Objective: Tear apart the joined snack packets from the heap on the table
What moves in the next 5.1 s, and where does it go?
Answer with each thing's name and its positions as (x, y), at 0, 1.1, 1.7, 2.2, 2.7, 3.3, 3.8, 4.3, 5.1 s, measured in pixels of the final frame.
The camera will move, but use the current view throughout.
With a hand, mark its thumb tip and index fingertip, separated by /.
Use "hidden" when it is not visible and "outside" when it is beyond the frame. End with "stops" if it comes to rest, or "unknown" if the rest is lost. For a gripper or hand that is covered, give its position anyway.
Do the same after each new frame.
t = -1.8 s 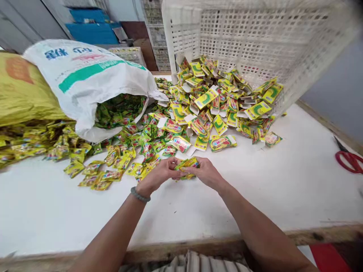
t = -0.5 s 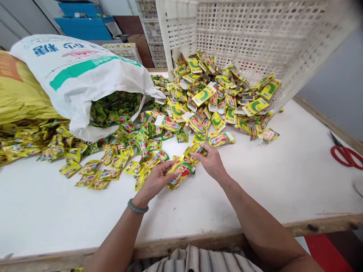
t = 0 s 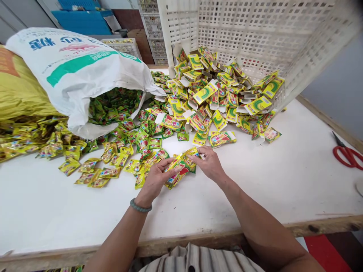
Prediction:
small yellow snack box: (176, 173) (178, 176) (176, 175) (172, 175) (175, 177) (171, 175) (154, 186) hidden hidden
yellow snack packet: (190, 155) (182, 158) hidden hidden hidden hidden hidden hidden hidden
green and yellow snack packets: (192, 167) (192, 167) (192, 167) (192, 167) (192, 167) (192, 167) (192, 167) (181, 165) (186, 164)
left hand: (182, 169)/(180, 160) (187, 170)/(185, 166) (185, 167)/(180, 161) (179, 165)/(173, 158) (178, 165)/(171, 158) (173, 161)/(170, 156) (159, 173)/(157, 163) (131, 183)/(122, 192) (184, 165)/(177, 158)
right hand: (189, 156)/(194, 159) (183, 158)/(185, 161) (182, 159)/(180, 167) (179, 164)/(178, 158) (180, 162)/(179, 162) (178, 167)/(172, 160) (184, 159)/(179, 151) (186, 167)/(188, 163) (185, 160)/(193, 161)

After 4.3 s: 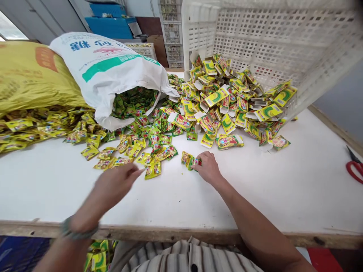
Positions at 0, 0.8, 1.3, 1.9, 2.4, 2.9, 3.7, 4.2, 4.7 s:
green and yellow snack packets: (190, 161) (196, 159) (196, 158) (225, 145) (189, 164) (197, 155) (200, 158) (202, 160) (198, 158)
small yellow snack box: (229, 141) (229, 141) (229, 141) (214, 141) (175, 156) (180, 171) (185, 172) (188, 173) (188, 179)
left hand: (144, 172)/(136, 179) (192, 162)/(186, 155) (193, 161)/(186, 153) (190, 153)/(186, 154) (169, 142)/(167, 138) (186, 164)/(184, 162) (189, 163)/(186, 163) (190, 166)/(189, 165) (196, 172)/(195, 164)
right hand: (193, 165)/(195, 162) (193, 157)/(200, 160) (192, 158)/(195, 158) (223, 140)/(225, 145) (189, 165)/(187, 163) (196, 152)/(196, 152) (197, 159)/(199, 160) (200, 160)/(206, 163) (193, 160)/(200, 159)

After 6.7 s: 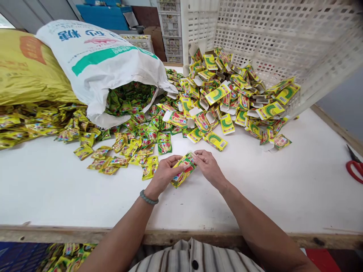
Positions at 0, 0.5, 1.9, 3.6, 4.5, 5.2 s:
small yellow snack box: (175, 119) (175, 119) (175, 119) (173, 121) (154, 164) (123, 160)
left hand: (190, 166)/(186, 160) (187, 160)/(182, 150) (184, 160)/(179, 154) (132, 180)/(124, 169) (150, 153)/(152, 152) (129, 155)/(131, 148)
right hand: (191, 156)/(188, 165) (188, 158)/(185, 160) (189, 161)/(186, 159) (170, 127)/(172, 115) (156, 156)/(156, 152) (174, 150)/(177, 144)

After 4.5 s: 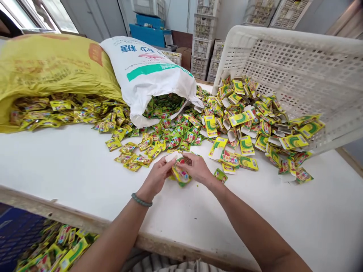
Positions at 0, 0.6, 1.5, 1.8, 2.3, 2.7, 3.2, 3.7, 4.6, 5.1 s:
small yellow snack box: (180, 171) (153, 162) (174, 191) (182, 202) (192, 197) (190, 195) (195, 195) (191, 190) (192, 186) (195, 183)
green snack packet: hidden (195, 160) (203, 171) (203, 184) (205, 177) (207, 174) (206, 172) (199, 173) hidden hidden
left hand: (179, 159)/(177, 159) (158, 157)/(160, 151) unknown
right hand: (179, 163)/(179, 159) (193, 160)/(197, 155) (201, 171)/(203, 170) (204, 181)/(202, 182) (202, 177)/(200, 176) (205, 173)/(205, 173) (202, 169)/(205, 171) (199, 173)/(199, 170) (195, 174)/(193, 175) (196, 174)/(194, 168)

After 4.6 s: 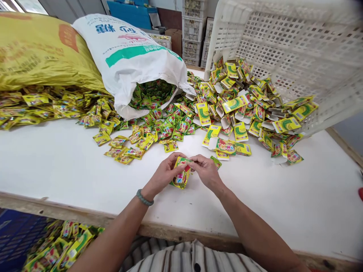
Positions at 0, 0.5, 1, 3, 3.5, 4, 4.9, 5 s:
small yellow snack box: (225, 147) (225, 147) (225, 147) (219, 144) (178, 168) (171, 174) (158, 173) (158, 171)
green snack packet: (216, 162) (216, 162) (216, 162) (216, 162) (214, 163) (201, 162) (167, 159) (167, 158)
left hand: (188, 165)/(185, 158) (187, 166)/(180, 154) (186, 161)/(182, 154) (137, 173)/(135, 176) (181, 161)/(173, 159) (175, 167)/(175, 163) (165, 162)/(161, 159) (163, 161)/(159, 159)
right hand: (187, 162)/(186, 164) (188, 163)/(187, 157) (188, 161)/(187, 160) (213, 151)/(218, 138) (208, 163)/(214, 163) (195, 164)/(202, 160) (181, 159)/(184, 153) (180, 162)/(182, 157)

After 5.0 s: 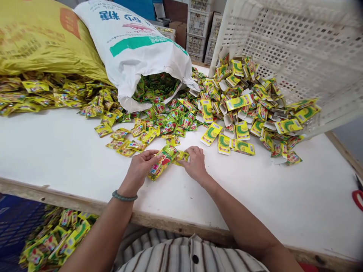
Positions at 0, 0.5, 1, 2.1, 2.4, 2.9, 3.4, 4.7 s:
small yellow snack box: (161, 165) (169, 172) (174, 179) (172, 177) (174, 178) (174, 172) (173, 168) (176, 171)
green snack packet: (170, 152) (180, 159) hidden hidden hidden hidden hidden hidden
yellow snack packet: (181, 158) (189, 162) (187, 169) (190, 161) (188, 160) (182, 157) hidden hidden
left hand: (166, 155)/(162, 153) (176, 163)/(174, 159) (183, 170)/(181, 168) (181, 168)/(182, 166) (186, 175)/(185, 171) (185, 169)/(183, 164) (176, 154)/(172, 147) (180, 158)/(178, 153)
right hand: (181, 158)/(184, 153) (190, 157)/(190, 160) (187, 162)/(183, 166) (186, 165)/(185, 150) (184, 164)/(186, 151) (186, 159)/(184, 159) (182, 160)/(185, 150) (183, 163)/(183, 158)

